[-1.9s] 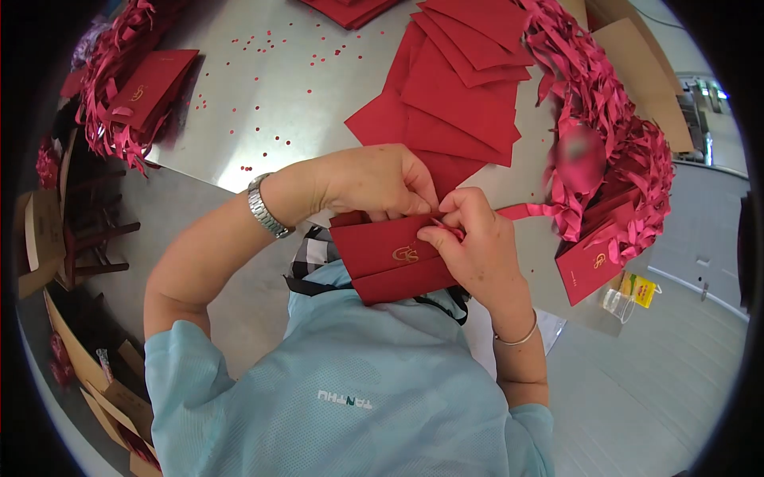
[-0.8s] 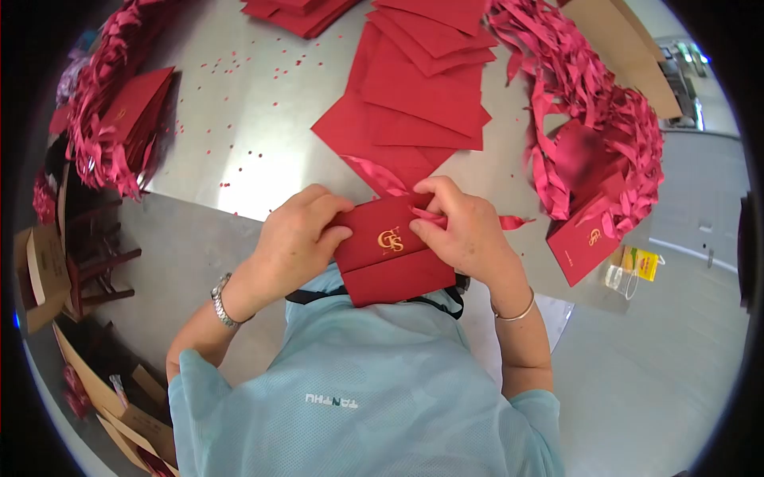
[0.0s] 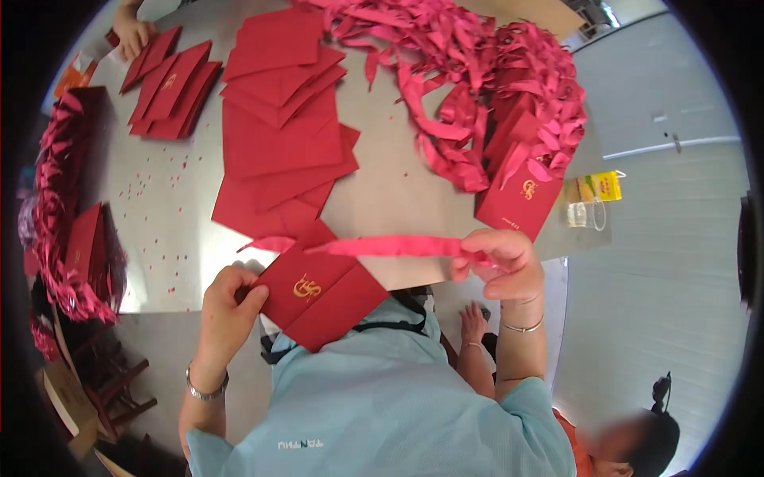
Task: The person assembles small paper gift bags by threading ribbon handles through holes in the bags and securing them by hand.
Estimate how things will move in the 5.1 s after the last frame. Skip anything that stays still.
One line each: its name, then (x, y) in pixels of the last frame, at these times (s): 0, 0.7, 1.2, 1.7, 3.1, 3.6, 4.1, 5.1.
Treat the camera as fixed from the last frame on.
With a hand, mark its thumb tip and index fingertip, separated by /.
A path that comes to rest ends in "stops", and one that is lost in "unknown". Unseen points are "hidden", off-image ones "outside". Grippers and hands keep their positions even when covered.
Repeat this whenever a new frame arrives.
red paper gift bag with gold logo: (318, 289) (301, 294) (294, 298) (295, 289) (285, 289) (310, 287) (309, 291) (323, 291)
pink satin ribbon: (388, 247) (318, 252) (314, 253) (325, 248) (282, 236) (304, 274) (283, 261) (295, 269)
left hand: (260, 290)/(253, 290) (267, 291)/(270, 284) (265, 293)/(264, 288) (268, 298)/(265, 296) (219, 256)/(221, 242) (252, 235)/(260, 228) (226, 251)/(238, 233) (273, 287)/(267, 277)
right hand: (495, 294)/(466, 250) (297, 292)/(298, 287) (282, 290)/(291, 290) (288, 288)/(295, 291) (293, 310)/(262, 280) (345, 309)/(333, 281) (344, 310)/(332, 282) (347, 300)/(366, 239)

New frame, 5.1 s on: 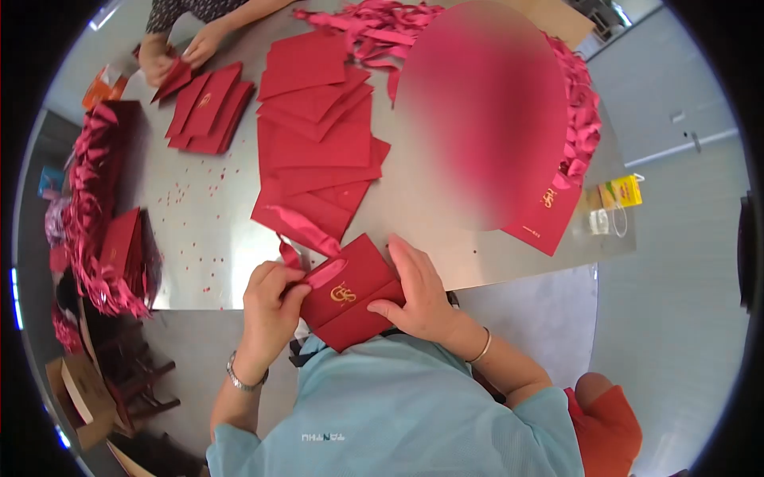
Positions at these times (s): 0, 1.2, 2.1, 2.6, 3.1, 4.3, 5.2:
red paper gift bag with gold logo: (350, 292) (354, 233) (338, 284) (335, 284) (331, 287) (330, 292) (316, 308)
pink satin ribbon: (325, 272) (292, 182) (314, 205) (314, 207) (309, 206) (305, 205) (291, 223)
pink satin ribbon: hidden (416, 196) (398, 228) (393, 225) (385, 226) (356, 249) (380, 228)
left hand: (303, 288)/(298, 279) (313, 233)/(300, 211) (323, 253)/(326, 242) (320, 253)/(322, 238) (319, 254)/(326, 241) (317, 256)/(321, 246) (302, 258)/(313, 252)
right hand: (372, 302)/(390, 244) (420, 200)/(413, 182) (341, 249)/(347, 247) (335, 243)/(343, 243) (341, 248)/(344, 244) (332, 248)/(336, 246) (323, 269)/(333, 262)

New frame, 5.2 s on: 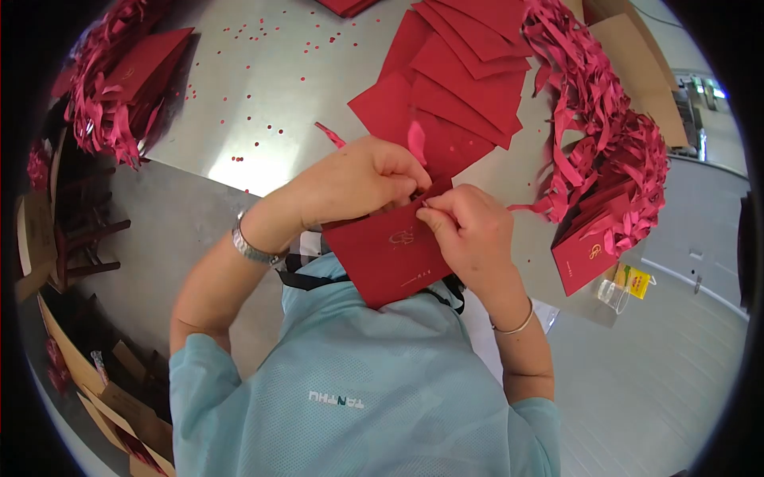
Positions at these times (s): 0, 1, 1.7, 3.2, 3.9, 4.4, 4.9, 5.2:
red paper gift bag with gold logo: (392, 247) (401, 230) (411, 228) (390, 243) (379, 249) stops
pink satin ribbon: (415, 140) (333, 158) (319, 149) (322, 160) (321, 159) stops
pink satin ribbon: (516, 207) (436, 194) (452, 201) (389, 259) (383, 226) (378, 254) stops
left hand: (407, 184)/(419, 184) (305, 136)/(313, 74) (352, 208)/(357, 186) (352, 222)/(360, 219) (350, 219)/(351, 212) (346, 212)/(351, 207) (345, 214)/(351, 209) (351, 217)/(352, 204)
right hand: (424, 209)/(441, 208) (437, 238)/(458, 204) (516, 241)/(510, 229) (379, 230)/(388, 221) (371, 216)/(371, 195) (368, 215)/(369, 196) (375, 215)/(379, 197) (371, 219)/(377, 209)

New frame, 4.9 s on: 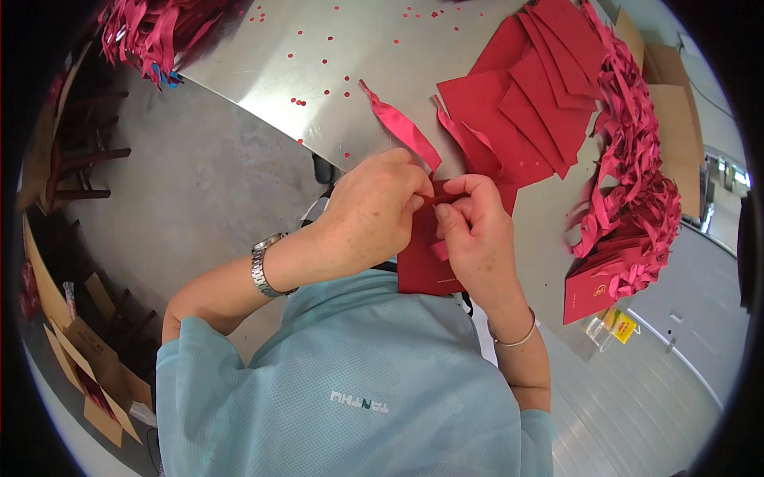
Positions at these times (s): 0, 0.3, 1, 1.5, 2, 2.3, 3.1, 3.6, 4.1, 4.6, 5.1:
red paper gift bag with gold logo: (437, 241) (440, 241) (452, 235) (448, 231) (455, 240) (475, 233) (463, 233) (463, 230) (464, 234) (459, 237) (465, 234)
pink satin ribbon: (401, 126) (403, 126) (402, 125) (397, 124) (414, 131) (445, 129) (437, 120) (433, 118) stops
pink satin ribbon: (441, 249) (440, 248) (436, 248) (498, 198) (502, 215) (508, 218) (448, 236) (477, 229) (488, 259) (460, 242) (474, 225)
left hand: (409, 198)/(417, 194) (415, 203)/(420, 190) (410, 196)/(417, 187) (412, 197)/(416, 195) (419, 203)/(431, 200) (427, 198)/(435, 193) (419, 188)/(427, 185) stops
right hand: (440, 207)/(449, 191) (440, 211)/(449, 202) (439, 217)/(443, 213) (435, 199)/(445, 202) (430, 219)/(447, 208) (428, 251)/(453, 210) (458, 254)/(461, 231) (461, 247)/(464, 240) (491, 284)/(492, 264) (502, 242)/(494, 227) (507, 242)/(513, 244)

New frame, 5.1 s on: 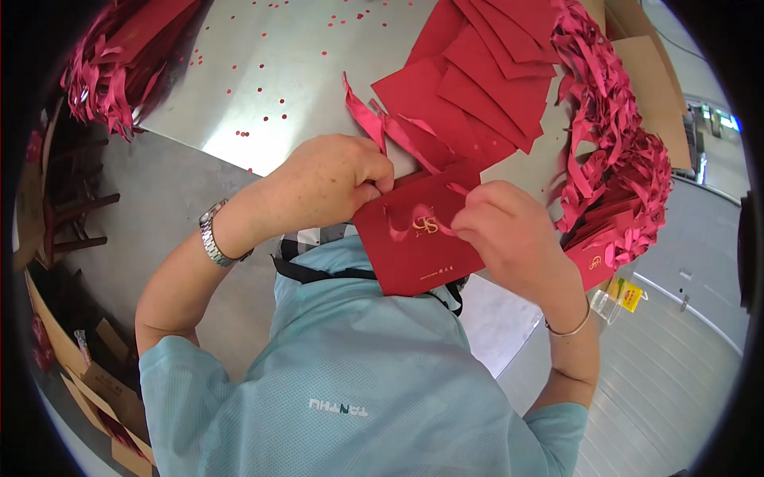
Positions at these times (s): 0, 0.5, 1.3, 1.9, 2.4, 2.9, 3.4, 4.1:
red paper gift bag with gold logo: (421, 230) (421, 228) (422, 226) (440, 251) (459, 263) (457, 268) (594, 307) (613, 262)
pink satin ribbon: (364, 117) (365, 115) (354, 118) (370, 164) (415, 184) (429, 181) (608, 239) hidden
pink satin ribbon: (427, 221) (437, 225) (417, 189) (442, 216) (455, 234) (451, 227) (598, 279) (626, 247)
left hand: (369, 191)/(376, 188) (368, 190)/(375, 185) (323, 54)/(328, 24) (402, 233)/(392, 204) (417, 248)/(414, 230) (431, 223)/(419, 199) (552, 276)/(559, 240) (500, 272)/(505, 265)
right hand: (467, 232)/(472, 233) (427, 255)/(493, 202) (426, 253)/(475, 202) (480, 238)/(497, 212) (506, 175)/(505, 192) (533, 210)/(540, 196) (598, 312)/(595, 304) (617, 274)/(625, 273)

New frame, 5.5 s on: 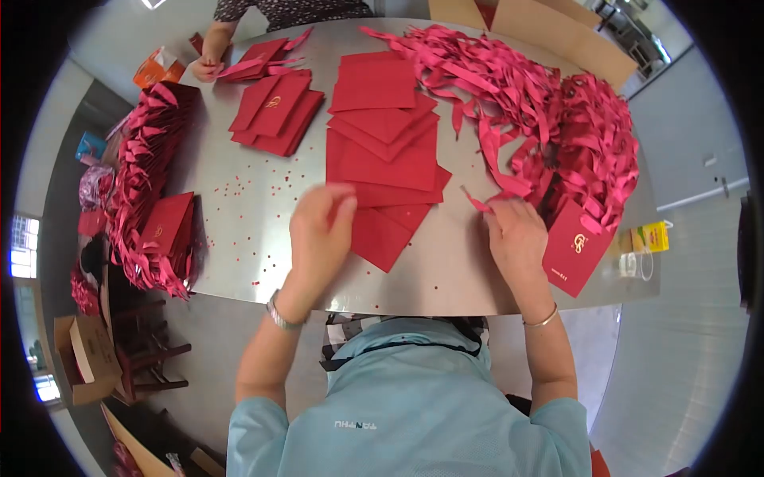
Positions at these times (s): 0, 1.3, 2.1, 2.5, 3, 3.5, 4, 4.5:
stack of flat red paper bags: (384, 173) (383, 185) (387, 181) (385, 164) (386, 147) stops
red paper gift bag with gold logo: (375, 82) (375, 82) (372, 66) (398, 53) (386, 223) (393, 235) (382, 261) (388, 295)
pink satin ribbon: (492, 203) (477, 214) (482, 223) (482, 223) (482, 223) (482, 223) (482, 228) (468, 229)
left hand: (353, 200)/(349, 192) (347, 170)/(342, 160) (383, 271)/(383, 216) (402, 224)/(397, 175) (329, 266)/(316, 239) (377, 206)/(381, 180) (362, 238)/(361, 218) (369, 268)/(366, 255)
right hand: (489, 217)/(496, 212) (475, 221)/(491, 187) (385, 89)/(375, 66) (407, 98)/(402, 70) (402, 252)/(388, 229) (434, 238)/(441, 211) (475, 204)/(471, 187) (474, 271)/(466, 265)

